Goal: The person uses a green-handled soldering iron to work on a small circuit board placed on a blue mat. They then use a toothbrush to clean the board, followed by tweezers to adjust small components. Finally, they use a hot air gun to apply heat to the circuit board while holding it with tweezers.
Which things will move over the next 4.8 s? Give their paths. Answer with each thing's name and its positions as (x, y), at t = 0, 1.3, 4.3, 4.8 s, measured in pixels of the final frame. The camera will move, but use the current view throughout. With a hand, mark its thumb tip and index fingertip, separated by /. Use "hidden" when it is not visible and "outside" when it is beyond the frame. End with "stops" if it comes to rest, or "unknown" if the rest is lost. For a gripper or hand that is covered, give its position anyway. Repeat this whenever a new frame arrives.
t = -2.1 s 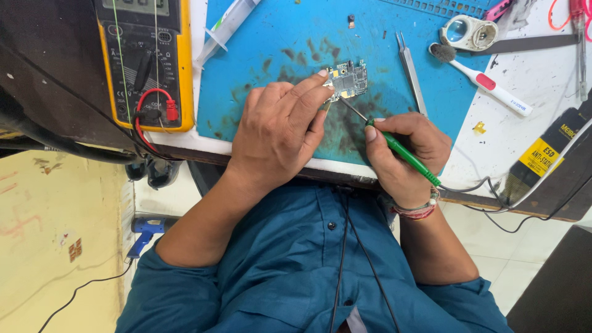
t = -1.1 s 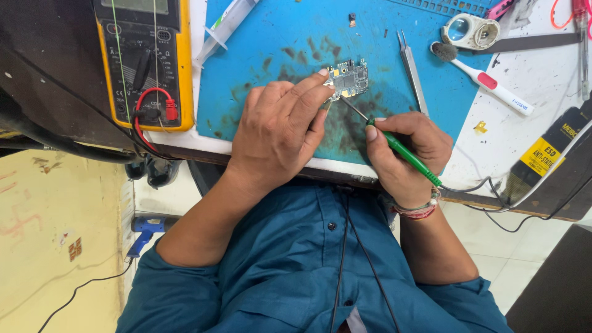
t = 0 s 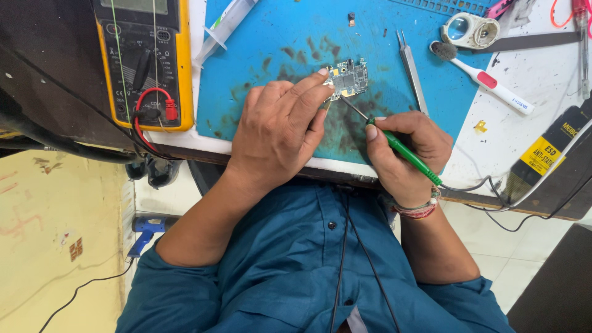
green-handled soldering iron: (392, 142) (414, 152) hidden hidden
left hand: (323, 112)/(328, 84) (325, 112)/(325, 84) (132, 126)/(82, 113) outside/(6, 120)
right hand: (372, 126)/(382, 125) (397, 131)/(405, 128) unknown

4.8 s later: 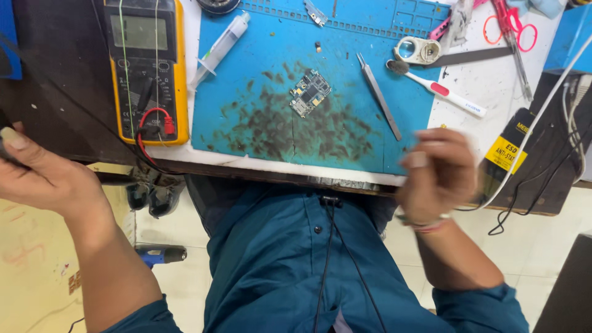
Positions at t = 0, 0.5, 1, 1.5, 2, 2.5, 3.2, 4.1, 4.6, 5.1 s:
black and yellow hot air gun: (6, 143) (1, 131) (272, 102) (239, 141) (231, 83) (300, 74) (290, 68) (297, 76) (298, 77) (300, 80)
metal tweezers: (378, 96) (378, 96) (378, 96) (378, 96) (379, 88) (391, 110) (365, 141) (363, 147) stops
left hand: (20, 141)/(31, 144) (27, 112)/(31, 131) (245, 220)/(223, 212) (173, 189)/(185, 143) (292, 66)/(264, 83) (308, 13)/(304, 40) (296, 12)/(298, 48) (307, 30)/(312, 43) (306, 36)/(304, 58) (307, 43)/(310, 57)
right hand: (421, 146)/(431, 143) (270, 210)/(258, 209) (249, 136)/(223, 114) (316, 139)/(318, 123) (388, 109)/(377, 95) (399, 112)/(392, 94) (347, 133)/(351, 119) (342, 137)/(345, 124) stops

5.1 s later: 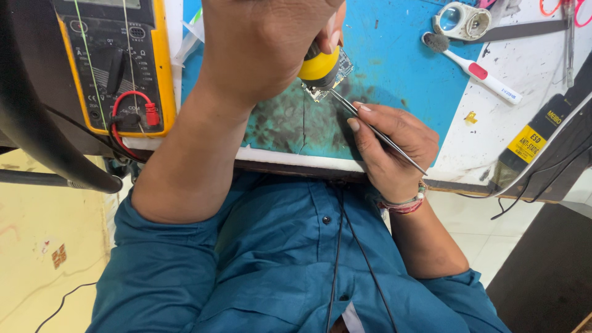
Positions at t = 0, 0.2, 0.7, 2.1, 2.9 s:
black and yellow hot air gun: (316, 56) (317, 58) (317, 61) (321, 62) (324, 64)
left hand: (331, 1)/(333, 21) (337, 2)/(355, 0) (346, 0)/outside outside/(362, 1) outside/(366, 3)

